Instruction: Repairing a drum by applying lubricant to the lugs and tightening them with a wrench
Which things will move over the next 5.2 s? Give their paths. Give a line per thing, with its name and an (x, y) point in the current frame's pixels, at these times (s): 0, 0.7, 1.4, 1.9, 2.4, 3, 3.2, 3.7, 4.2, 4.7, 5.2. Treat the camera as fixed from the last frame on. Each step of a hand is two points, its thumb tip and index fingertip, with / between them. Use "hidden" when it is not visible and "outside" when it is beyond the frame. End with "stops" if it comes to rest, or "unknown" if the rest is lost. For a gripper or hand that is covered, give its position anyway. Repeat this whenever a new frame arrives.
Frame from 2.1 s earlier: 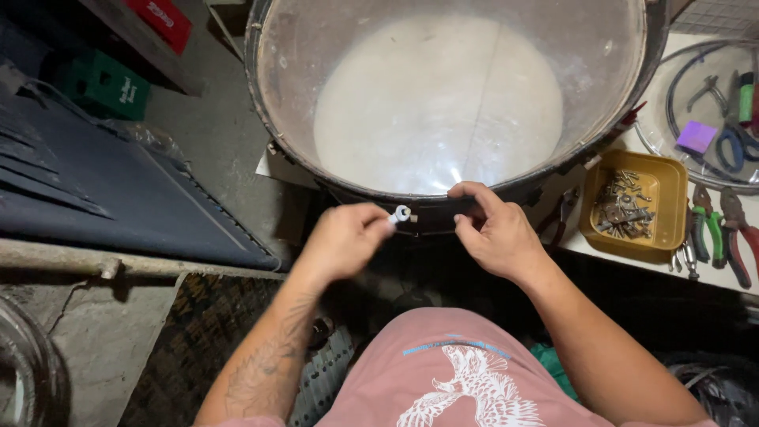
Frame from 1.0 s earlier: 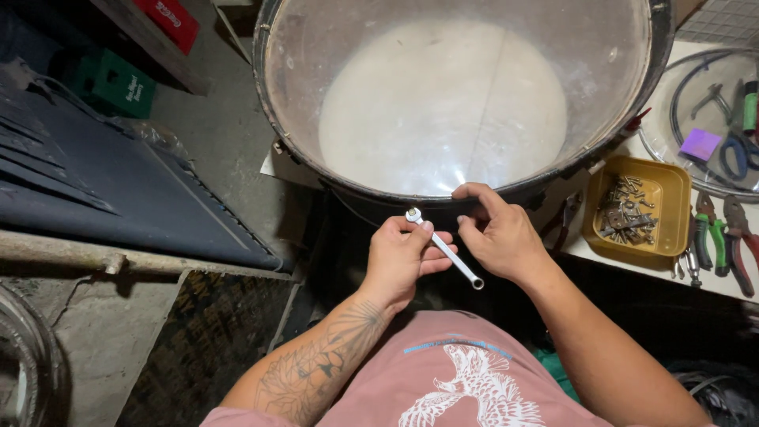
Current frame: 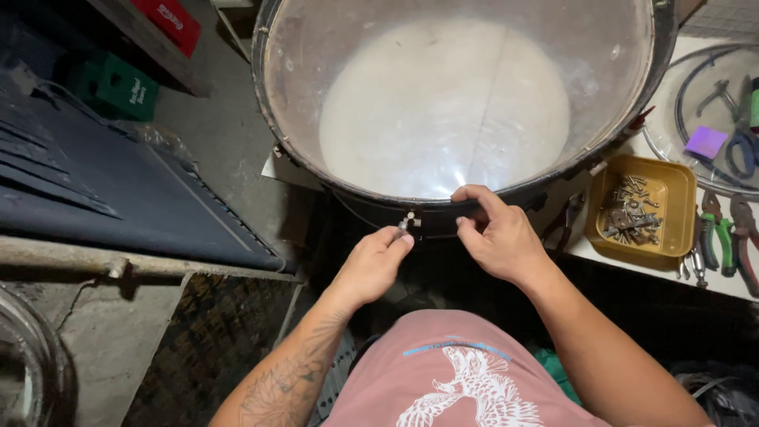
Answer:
silver combination wrench: (402, 229) (433, 259) (447, 250) (401, 217) (431, 262) (414, 261) (398, 217) (421, 262) (445, 251) (397, 216) (435, 259)
left hand: (411, 238)/(411, 236) (417, 228)/(423, 229) (424, 223)/(427, 223) (396, 218)/(395, 219) (420, 234)/(422, 236) (419, 230)/(421, 232) (392, 219)/(393, 220) (416, 234)/(415, 236) (425, 223)/(426, 227) (390, 222)/(393, 216) (423, 231)/(423, 232)
right hand: (463, 226)/(455, 201) (500, 125)/(496, 118) (481, 133)/(482, 127) stops

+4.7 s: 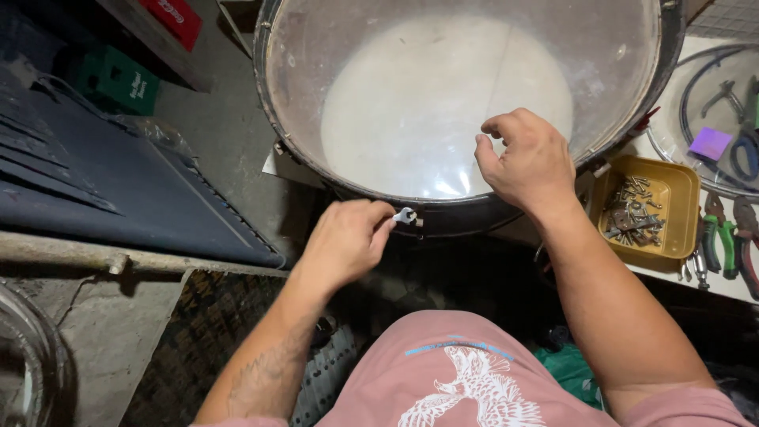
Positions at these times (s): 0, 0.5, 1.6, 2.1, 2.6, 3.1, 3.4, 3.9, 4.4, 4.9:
silver combination wrench: (400, 217) (437, 261) (405, 227) (444, 255) (401, 218) (424, 266) (448, 254) (401, 215) (428, 262) (444, 256)
left hand: (393, 223)/(396, 217) (426, 232)/(426, 233) (399, 234)/(402, 228) (429, 227)/(428, 229) (396, 221)/(396, 219) (422, 237)/(419, 238) (431, 226)/(432, 231) (395, 221)/(393, 217) (424, 235)/(422, 237) (430, 227)/(429, 231)

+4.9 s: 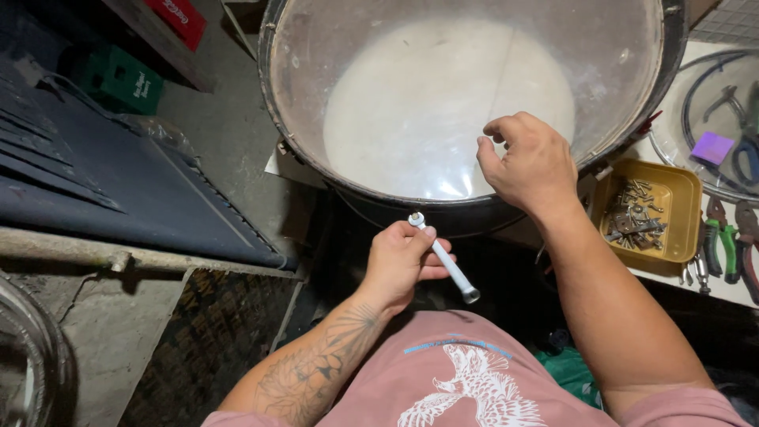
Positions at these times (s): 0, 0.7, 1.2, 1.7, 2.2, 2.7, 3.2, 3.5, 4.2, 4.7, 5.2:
silver combination wrench: (445, 257) (415, 265) (447, 259) (450, 251) (450, 251) (409, 223) (406, 263) (443, 260) (406, 218) (432, 262) (429, 261)
left hand: (431, 229)/(430, 233) (418, 238)/(416, 238) (429, 227)/(431, 234) (429, 223)/(431, 228) (431, 224)/(431, 229) (411, 234)/(411, 233) (412, 237)/(410, 235) (431, 232)/(431, 235) (398, 223)/(397, 220) (426, 232)/(425, 234) (429, 231)/(429, 238)

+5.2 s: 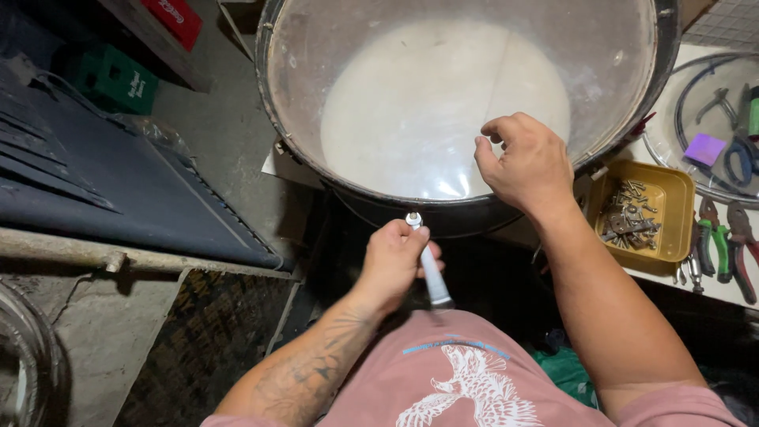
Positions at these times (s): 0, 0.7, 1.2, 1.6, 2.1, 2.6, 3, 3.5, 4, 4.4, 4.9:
silver combination wrench: (427, 261) (424, 266) (448, 252) (404, 219) (435, 264) (451, 249) (404, 219) (420, 265) (447, 254) (407, 222) (412, 265)
left hand: (427, 231)/(427, 239) (421, 236)/(421, 238) (429, 224)/(432, 231) (398, 223)/(399, 218) (426, 235)/(424, 237) (428, 225)/(430, 230) (401, 225)/(400, 227) (419, 239)/(417, 239) (428, 224)/(431, 231) (408, 230)/(409, 233) (415, 238)/(413, 237)

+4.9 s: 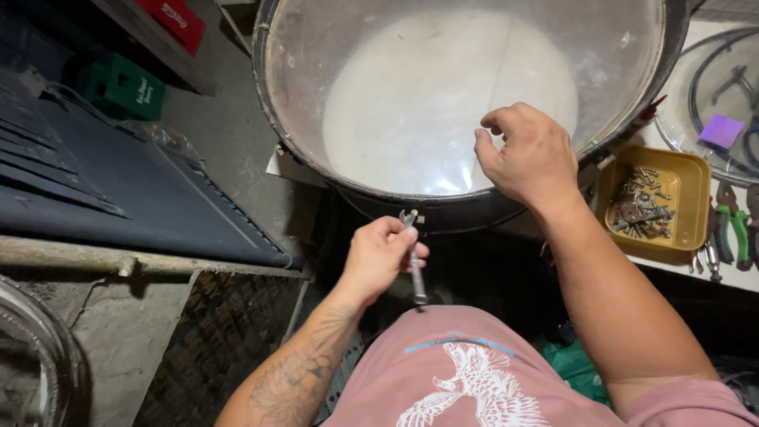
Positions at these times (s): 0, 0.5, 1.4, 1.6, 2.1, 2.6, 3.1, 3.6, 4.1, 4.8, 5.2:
silver combination wrench: (415, 261) (453, 245) (429, 261) (450, 252) (454, 245) (397, 214) (441, 255) (419, 261) (401, 260) (453, 245) (402, 212)
left hand: (417, 234)/(416, 233) (432, 220)/(435, 225) (423, 231)/(423, 234) (430, 225)/(433, 230) (428, 219)/(433, 228) (392, 221)/(393, 213) (427, 227)/(429, 229) (423, 231)/(424, 234) (410, 234)/(411, 232) (429, 219)/(434, 226) (398, 220)/(396, 216)

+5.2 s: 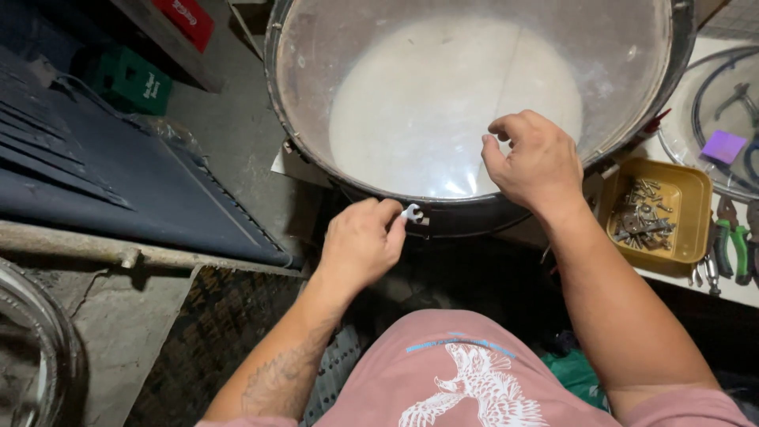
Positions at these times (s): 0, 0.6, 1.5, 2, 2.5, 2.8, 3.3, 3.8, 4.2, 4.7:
silver combination wrench: (407, 215) (448, 256) (401, 214) (447, 258) (454, 253) (445, 259) (406, 221) (424, 261) (452, 257) (461, 247)
left hand: (403, 222)/(401, 218) (432, 227)/(435, 231) (397, 224)/(398, 221) (432, 230)/(436, 236) (436, 226)/(439, 232) (433, 229)/(436, 234) (401, 229)/(402, 220) (427, 237)/(427, 236) (436, 229)/(439, 232) (437, 222)/(441, 228)

